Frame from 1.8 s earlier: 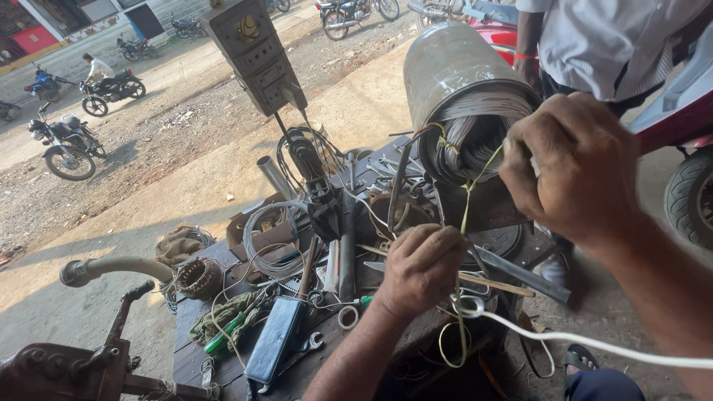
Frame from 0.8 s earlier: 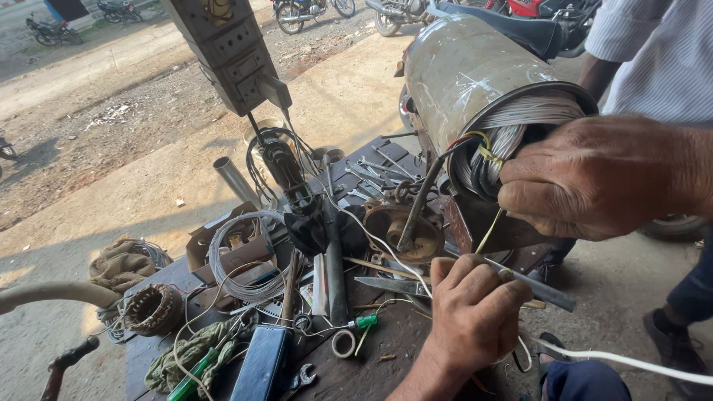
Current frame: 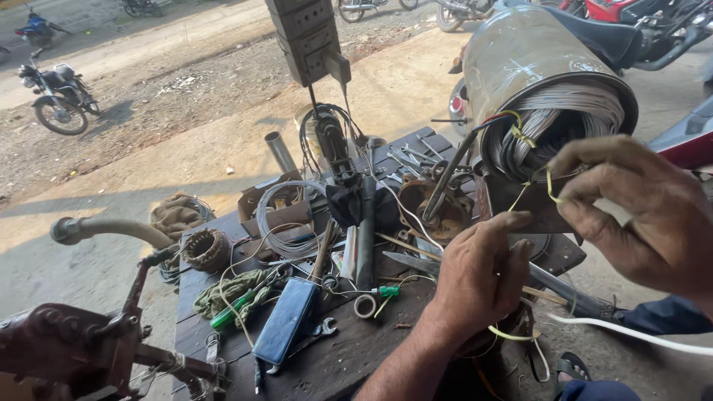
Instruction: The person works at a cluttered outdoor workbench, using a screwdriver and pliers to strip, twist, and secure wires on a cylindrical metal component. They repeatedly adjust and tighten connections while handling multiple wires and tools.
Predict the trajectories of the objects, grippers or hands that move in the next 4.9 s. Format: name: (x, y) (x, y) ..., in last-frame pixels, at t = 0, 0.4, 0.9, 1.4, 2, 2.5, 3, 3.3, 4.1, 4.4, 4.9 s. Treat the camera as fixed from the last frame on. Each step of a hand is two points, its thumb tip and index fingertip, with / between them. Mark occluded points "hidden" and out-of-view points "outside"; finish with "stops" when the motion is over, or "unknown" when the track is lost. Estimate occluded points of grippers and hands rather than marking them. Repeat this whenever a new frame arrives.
yellow binding string: (529, 192) (553, 199) (573, 196) (578, 194) (560, 177) (608, 175) (531, 193) (549, 182) (523, 194) stops
long flat wooden stick: (435, 258) (435, 258) (435, 258) (435, 258) (435, 258) (435, 258) (435, 258) (435, 258) (435, 258) (478, 270) (460, 274)
left hand: (526, 250)/(522, 221) (529, 235)/(541, 222) (514, 272)/(533, 267) (508, 244)/(517, 209) (441, 191)/(440, 189) (533, 278)/(525, 266) (512, 269)/(502, 260) (500, 262)/(498, 252) (388, 273)/(387, 268) (429, 309)/(427, 302) (455, 344)/(452, 341)
right hand: (556, 207)/(558, 201) (546, 250)/(544, 233) (534, 254)/(525, 228) (529, 233)/(534, 212) (638, 175)/(649, 172) outside/(680, 248) (644, 205)/(649, 224) (657, 184)/(652, 206) (553, 349)/(554, 352) (503, 320)/(501, 309) (494, 307)/(490, 297)

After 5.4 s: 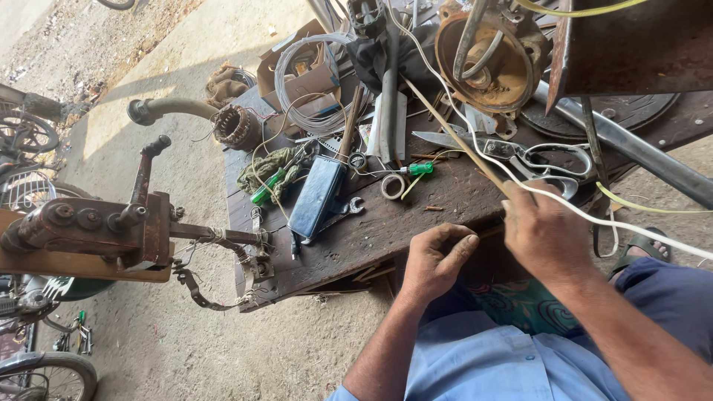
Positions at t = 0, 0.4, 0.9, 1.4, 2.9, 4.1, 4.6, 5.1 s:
yellow binding string: (602, 11) (602, 11) (602, 11) (602, 11) (602, 11) outside outside (664, 61)
large metal scissors: (501, 154) (502, 147) (513, 162) (560, 188) (531, 227) outside outside outside
long flat wooden stick: (468, 150) (458, 188) stops
left hand: (475, 240)/(473, 236) (450, 240)/(449, 237) (522, 170)/(511, 139) (640, 77)/outside (630, 120)/(623, 72) (659, 44)/outside (634, 28)/outside (598, 69)/(662, 38)
right hand: (505, 203)/(508, 185) (520, 203)/(522, 183) (541, 180)/(536, 166) (560, 197)/(569, 184) (522, 223)/(524, 218) (661, 331)/(650, 304) outside outside

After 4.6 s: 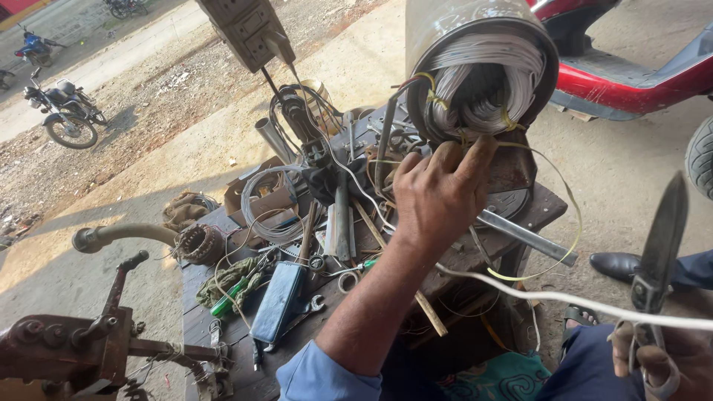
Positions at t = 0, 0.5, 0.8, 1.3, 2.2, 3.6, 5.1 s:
cylindrical metal motor stator with white windings: (479, 56) (479, 56) (479, 56) (479, 56) (479, 56) (479, 56) (475, 38)
yellow binding string: (496, 144) (485, 177) (481, 177) (476, 167) (479, 185) (364, 207) (416, 170)
large metal scissors: (652, 284) (675, 239) (657, 188) (661, 167) (619, 159) (565, 311) (436, 258)
left hand: (476, 161)/(491, 132) (465, 183)/(488, 166) (465, 192)/(484, 170) (471, 191)/(483, 175) (469, 189)/(476, 175) (326, 204)/(325, 204) (447, 148)/(440, 138)
right hand: (669, 359)/(637, 324) (657, 280)/(662, 267) (673, 252)/(686, 239) (657, 223)/(673, 207) (642, 200)/(658, 179) (591, 340)/(588, 319) (515, 107)/(526, 91)

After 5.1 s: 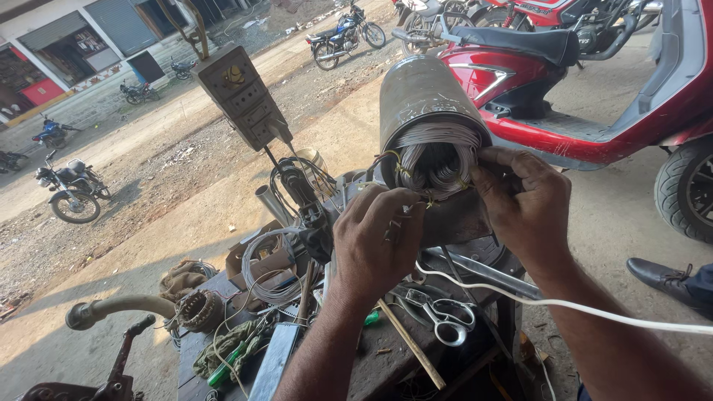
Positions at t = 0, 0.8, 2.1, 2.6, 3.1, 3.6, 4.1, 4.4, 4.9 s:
yellow binding string: (392, 226) (407, 218) (410, 216) (406, 221) hidden hidden hidden hidden hidden
left hand: (418, 207)/(411, 199) (436, 203)/(436, 189) (435, 213)/(434, 199) (438, 217)/(435, 203) (367, 231)/(351, 213) (375, 229)/(370, 220) (377, 259)/(375, 255) (391, 264)/(385, 258) (388, 247)/(377, 243)
right hand: (473, 171)/(480, 158) (461, 177)/(467, 168) (465, 161)/(479, 153) (467, 174)/(481, 159) (489, 175)/(515, 128) (461, 147)/(474, 92) (448, 146)/(399, 138) (439, 147)/(409, 85) (466, 126)/(443, 86)

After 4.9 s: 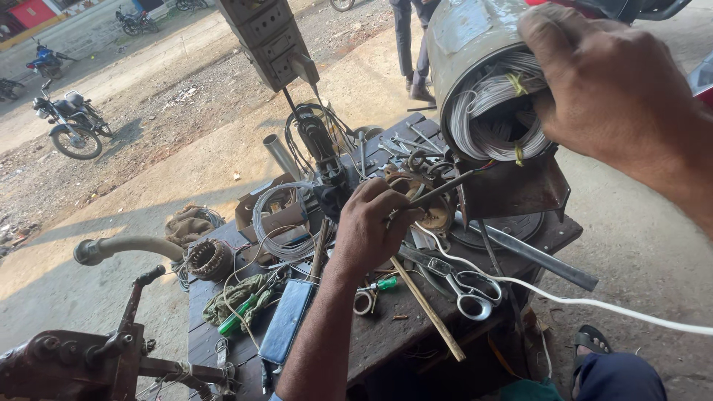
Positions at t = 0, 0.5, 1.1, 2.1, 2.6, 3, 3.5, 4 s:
cylindrical metal motor stator with white windings: (499, 74) (499, 70) (502, 70) (509, 68) (503, 93) stops
left hand: (421, 213)/(408, 208) (440, 201)/(427, 195) (444, 202)/(422, 201) (462, 174)/(444, 129) (394, 215)/(385, 203) (376, 290)/(358, 273) (406, 301)/(400, 291) (385, 289)/(379, 274)
right hand: (542, 76)/(528, 19) (496, 90)/(448, 66) (519, 111)/(532, 20) (535, 121)/(562, 32) (604, 214)/(614, 196) (567, 310)/(570, 295) (518, 369)/(505, 347) (499, 350)/(497, 330)

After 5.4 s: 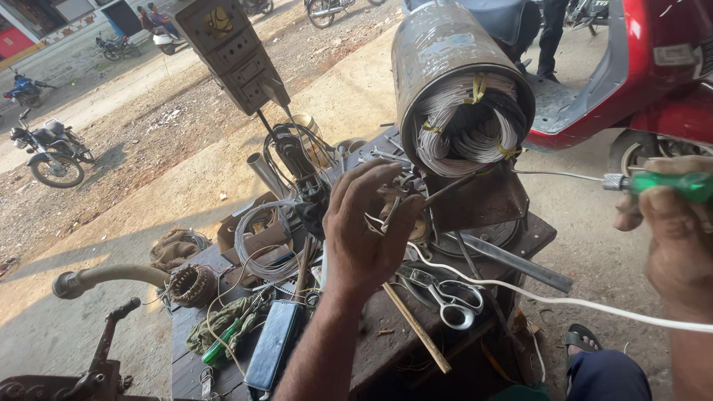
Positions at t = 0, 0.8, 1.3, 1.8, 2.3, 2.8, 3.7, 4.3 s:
short green-handled screwdriver: (652, 184) (606, 167) (578, 171) (588, 187) (600, 181) (547, 237) (573, 236) (555, 224)
left hand: (418, 202)/(395, 168) (490, 160)/(472, 76) (479, 161)/(463, 74) (490, 160)/(476, 78) (495, 158)/(481, 83) (495, 159)/(482, 85) (482, 150)/(478, 86) (467, 150)/(466, 85)
right hand: (661, 195)/(651, 189) (586, 178)/(596, 151) (583, 183)/(578, 158) (583, 190)/(586, 177) (599, 195)/(599, 188) (548, 244)/(560, 221) (575, 280)/(556, 252) (564, 246)/(543, 236)

